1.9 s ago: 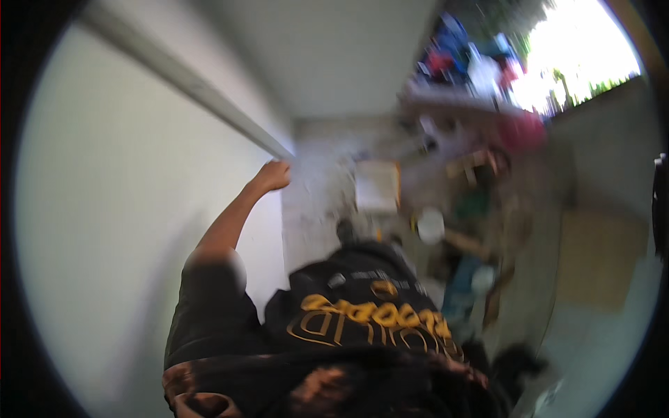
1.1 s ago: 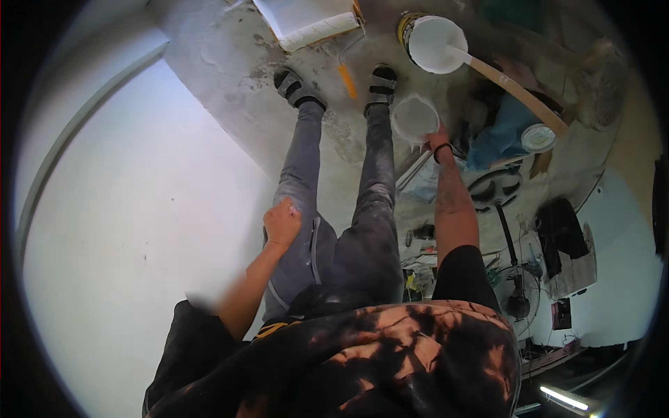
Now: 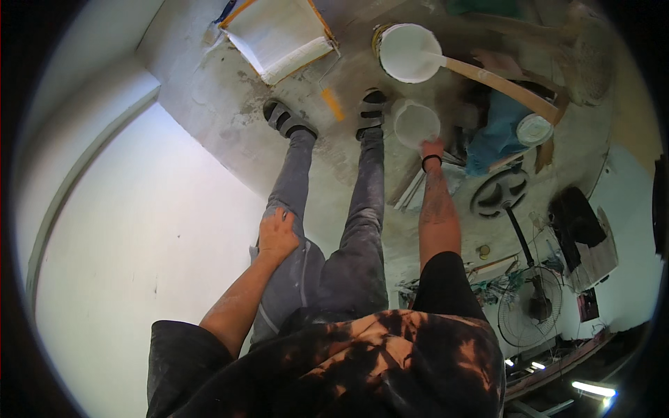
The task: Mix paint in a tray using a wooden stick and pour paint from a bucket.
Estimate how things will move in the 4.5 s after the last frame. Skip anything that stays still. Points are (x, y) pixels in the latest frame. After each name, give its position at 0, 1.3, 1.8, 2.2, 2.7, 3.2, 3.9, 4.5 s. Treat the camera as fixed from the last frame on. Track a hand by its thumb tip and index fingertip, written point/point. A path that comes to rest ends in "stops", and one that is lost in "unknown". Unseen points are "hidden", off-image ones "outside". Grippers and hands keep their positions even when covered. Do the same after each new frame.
translucent plastic pitcher: (416, 124) (427, 121) (415, 114) outside outside outside outside outside
long wooden stirring stick: (493, 82) (493, 82) (493, 82) (493, 82) (493, 82) (493, 82) (485, 76) (465, 21)
left hand: (290, 232)/(290, 219) (294, 231)/(292, 218) (283, 219)/(283, 208) (241, 181)/(238, 166) (273, 165)/(261, 150) (278, 207)/(267, 193) (370, 187)/(379, 174) (372, 177)/(375, 168)
right hand: (423, 139)/(429, 134) (442, 139)/(449, 124) (440, 147)/(452, 122) (413, 9)/outside outside outside (455, 61)/(463, 51) (423, 19)/(429, 21)

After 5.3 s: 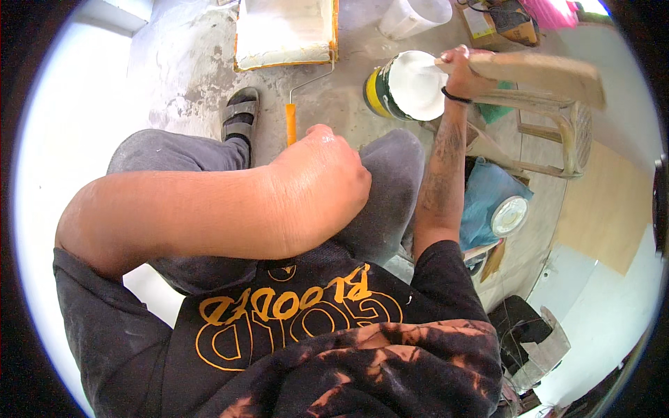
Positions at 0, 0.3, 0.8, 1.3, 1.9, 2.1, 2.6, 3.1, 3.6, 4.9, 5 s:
long wooden stirring stick: (504, 67) (495, 83) (509, 82) (521, 94) (523, 85) (502, 73) (502, 82) (536, 84) (522, 81) (491, 68) (507, 77)
left hand: (325, 202)/(329, 187) (318, 201)/(323, 185) (329, 209)/(335, 192) (326, 210)/(336, 191) (325, 213)/(334, 196) (326, 200)/(333, 184) (334, 208)/(340, 191) (328, 209)/(335, 191) (333, 214)/(338, 199) (329, 218)/(335, 200) (328, 221)/(335, 202)
right hand: (463, 48)/(466, 53) (467, 72)/(471, 78) (473, 55)/(478, 61) (503, 68)/(504, 77) (486, 56)/(494, 64) (465, 56)/(465, 64) (465, 62)/(469, 69) (503, 57)/(507, 64) (488, 67)/(497, 70) (453, 59)/(458, 66) (471, 59)/(476, 65)

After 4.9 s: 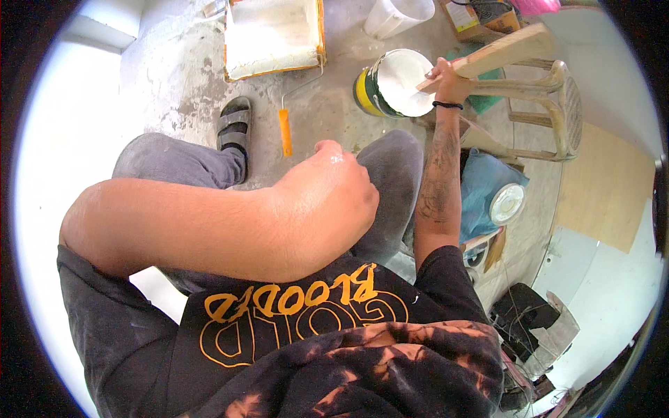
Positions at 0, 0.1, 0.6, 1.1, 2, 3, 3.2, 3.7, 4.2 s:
long wooden stirring stick: (479, 62) (495, 69) (493, 68) (546, 98) (471, 56) (471, 60) (479, 61) (512, 74) (480, 71)
left hand: (332, 216)/(337, 198) (331, 218)/(336, 200) (335, 216)/(341, 197) (336, 211)/(347, 192) (330, 204)/(336, 188) (331, 220)/(335, 204) (332, 231)/(336, 215) (329, 226)/(334, 209) (324, 222)/(330, 206)
right hand: (442, 56)/(447, 62) (459, 54)/(464, 60) (463, 55)/(467, 63) (576, 88)/(583, 88) (433, 50)/(435, 55) (438, 56)/(439, 62) (444, 47)/(441, 52) (484, 53)/(493, 61) (443, 67)/(449, 70)

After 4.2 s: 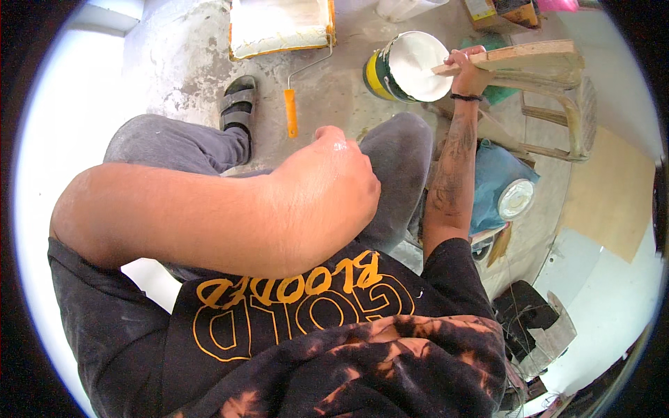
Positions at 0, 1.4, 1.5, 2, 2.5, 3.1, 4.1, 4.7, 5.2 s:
long wooden stirring stick: (495, 60) (525, 59) (503, 53) (497, 57) (524, 73) (500, 77) (484, 36) (484, 30) (477, 59)
left hand: (326, 209)/(333, 192) (327, 208)/(335, 189) (329, 201)/(337, 182) (331, 200)/(339, 182) (337, 210)/(346, 190) (319, 211)/(331, 186) (309, 199)/(325, 172) (302, 197)/(323, 168) (286, 191)/(310, 163)
right hand: (457, 52)/(463, 56) (475, 36)/(484, 42) (464, 38)/(471, 44) (464, 41)/(472, 46) (490, 46)/(499, 52) (468, 58)/(475, 64) (449, 29)/(454, 33) (445, 22)/(446, 29) (439, 47)/(445, 53)

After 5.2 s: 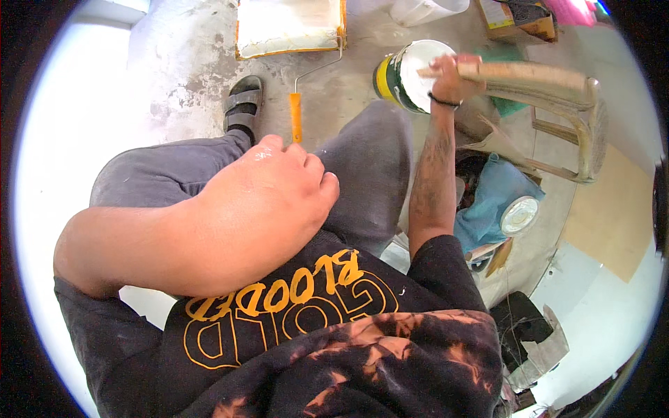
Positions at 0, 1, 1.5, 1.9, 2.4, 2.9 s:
long wooden stirring stick: (491, 72) (570, 126) (527, 59) (511, 42) (501, 47) (487, 53)
left hand: (283, 213)/(308, 184) (327, 228)/(340, 207) (329, 219)/(339, 200) (574, 111)/(611, 50) (594, 48)/(573, 44) (606, 62)/(579, 57)
right hand: (452, 57)/(458, 63) (599, 114)/(598, 124) (478, 42)/(499, 31) (447, 62)/(453, 45) (458, 34)/(463, 33) (447, 44)/(450, 45)

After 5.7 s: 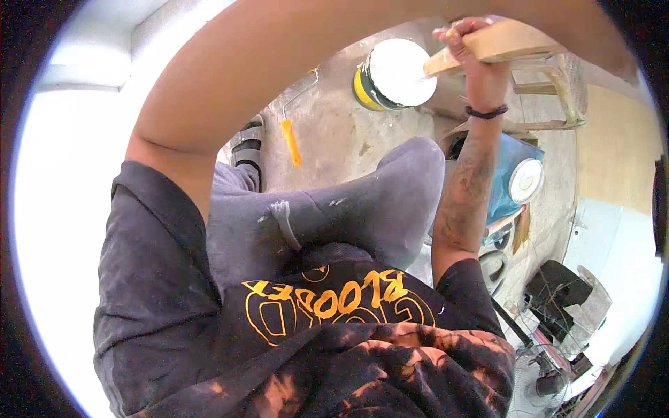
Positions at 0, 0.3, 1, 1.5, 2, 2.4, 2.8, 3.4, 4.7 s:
long wooden stirring stick: (489, 45) (493, 48) (460, 44) (488, 32) (503, 39) (519, 48) (486, 44) (513, 38) (475, 43)
left hand: (612, 64)/(603, 53) (610, 55)/(603, 50) (551, 48)/(544, 35) unknown
right hand: (441, 40)/(450, 37) (503, 24)/(498, 26) (470, 16)/(473, 20) (503, 8)/(502, 9) (517, 21)/(519, 19) (519, 15)/(521, 20) (482, 18)/(491, 20) (507, 18)/(513, 19) (469, 16)/(476, 19)

